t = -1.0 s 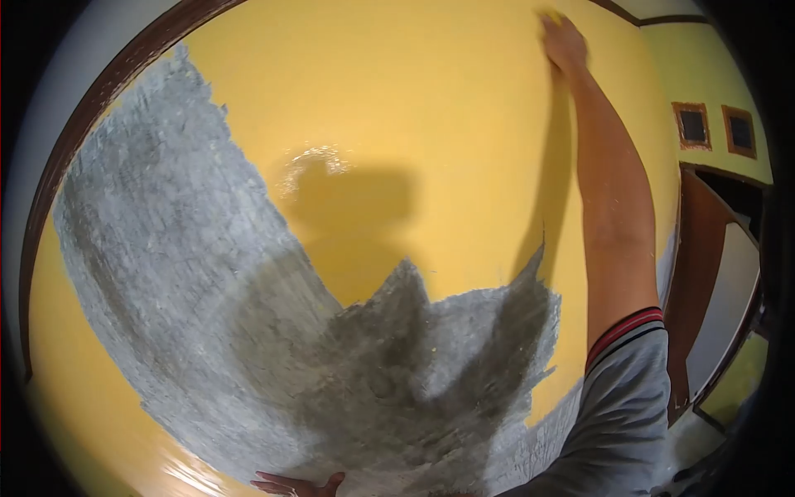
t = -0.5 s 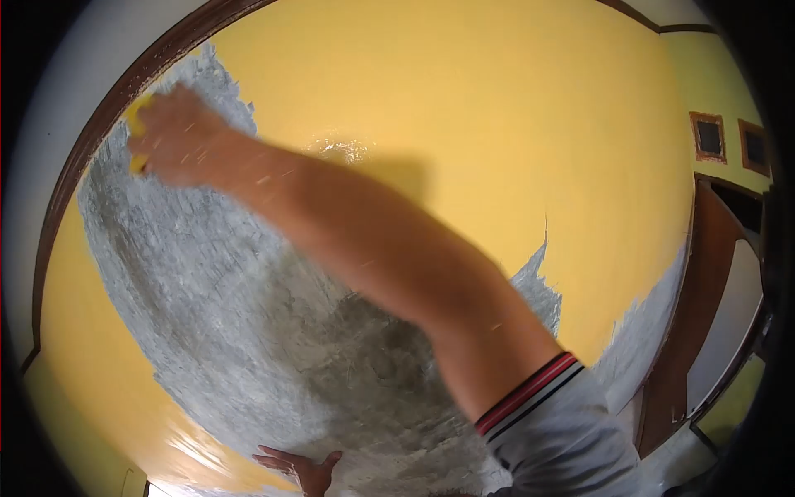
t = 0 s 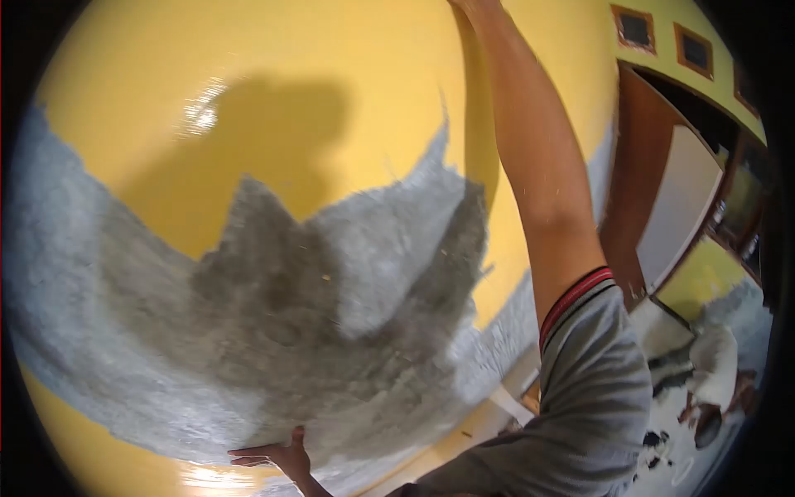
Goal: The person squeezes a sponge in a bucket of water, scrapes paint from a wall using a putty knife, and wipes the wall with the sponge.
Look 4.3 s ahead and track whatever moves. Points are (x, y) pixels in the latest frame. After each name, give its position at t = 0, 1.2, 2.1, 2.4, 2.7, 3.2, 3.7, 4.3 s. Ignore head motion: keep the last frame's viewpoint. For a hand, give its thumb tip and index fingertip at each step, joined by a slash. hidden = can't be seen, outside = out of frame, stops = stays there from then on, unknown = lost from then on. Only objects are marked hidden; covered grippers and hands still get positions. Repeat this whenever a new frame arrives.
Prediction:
yellow sponge: hidden (501, 293) (91, 362) (207, 43) outside hidden outside (558, 493)
right hand: outside (495, 296)/(494, 290) (114, 373)/(108, 363) unknown

